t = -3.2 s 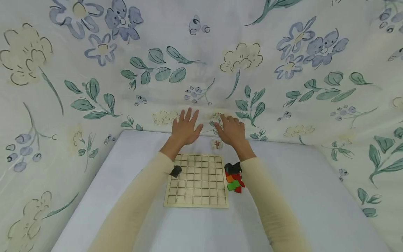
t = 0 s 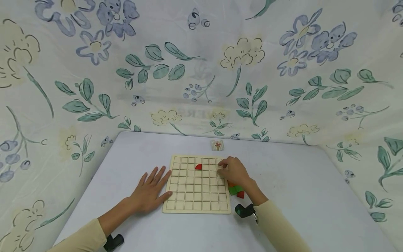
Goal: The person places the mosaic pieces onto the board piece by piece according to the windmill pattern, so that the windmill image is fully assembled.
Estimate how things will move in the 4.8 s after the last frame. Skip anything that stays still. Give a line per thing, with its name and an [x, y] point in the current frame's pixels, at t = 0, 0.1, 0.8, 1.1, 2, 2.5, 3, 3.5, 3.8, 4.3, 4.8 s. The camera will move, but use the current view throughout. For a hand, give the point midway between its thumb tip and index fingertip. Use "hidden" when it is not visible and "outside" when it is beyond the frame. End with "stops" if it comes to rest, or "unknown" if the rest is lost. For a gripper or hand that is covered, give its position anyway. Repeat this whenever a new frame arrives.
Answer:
red quarter-circle mosaic piece: hidden hidden hidden [230, 179] [221, 167] [207, 168] [197, 170] stops
right hand: [214, 169] [217, 170] [223, 178] [224, 180] [217, 166] [203, 169] [195, 170] [194, 171] [194, 173] [206, 173] [223, 174]

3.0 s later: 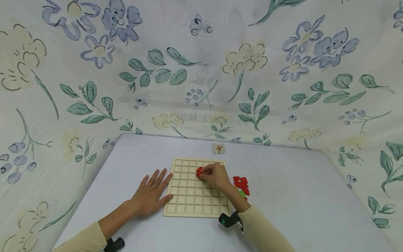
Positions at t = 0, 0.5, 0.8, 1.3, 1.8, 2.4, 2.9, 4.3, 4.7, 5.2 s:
red quarter-circle mosaic piece: [236, 179] [236, 179] [236, 179] hidden hidden [234, 179] [232, 180] [207, 175] stops
right hand: [196, 174] [195, 176] [196, 177] [208, 177] [225, 179] [232, 181] [229, 180] [203, 174] [203, 175] [213, 177]

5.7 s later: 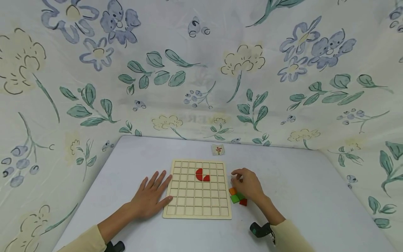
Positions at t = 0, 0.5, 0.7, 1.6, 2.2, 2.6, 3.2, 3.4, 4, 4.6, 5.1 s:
red quarter-circle mosaic piece: hidden [245, 180] [243, 180] [227, 172] [216, 177] [213, 179] stops
right hand: [228, 178] [239, 180] [238, 181] [223, 172] [211, 174] [207, 177] [210, 176] [213, 177] [223, 182] [229, 190] [236, 191]

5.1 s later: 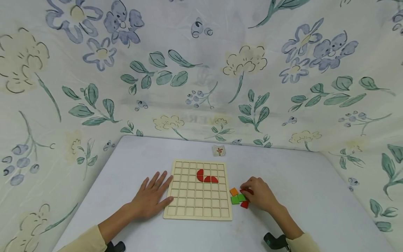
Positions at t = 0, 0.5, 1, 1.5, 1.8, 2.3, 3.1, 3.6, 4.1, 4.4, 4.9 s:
red quarter-circle mosaic piece: [243, 190] [243, 188] [236, 172] [221, 175] [214, 178] [203, 182] [199, 185] stops
right hand: [237, 192] [238, 189] [232, 172] [216, 176] [210, 178] [199, 181] [195, 185] [194, 184] [205, 185] [215, 185] [233, 188]

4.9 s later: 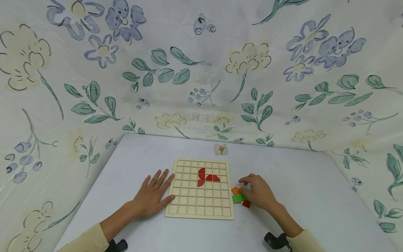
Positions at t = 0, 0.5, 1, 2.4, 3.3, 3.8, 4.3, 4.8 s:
red quarter-circle mosaic piece: [255, 192] [254, 190] [256, 190] [251, 184] [223, 174] [202, 174] [193, 179] [193, 181]
right hand: [235, 187] [245, 192] [247, 192] [244, 185] [217, 174] [197, 174] [189, 177] [188, 180]

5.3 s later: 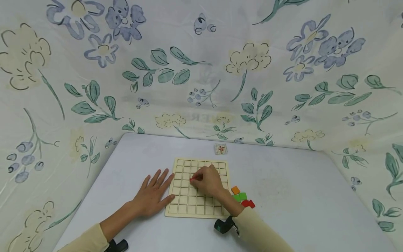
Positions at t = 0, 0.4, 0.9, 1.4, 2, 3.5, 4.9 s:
right hand: [187, 180] [188, 182] [187, 183] [189, 183] [208, 183] [242, 202] [237, 207]

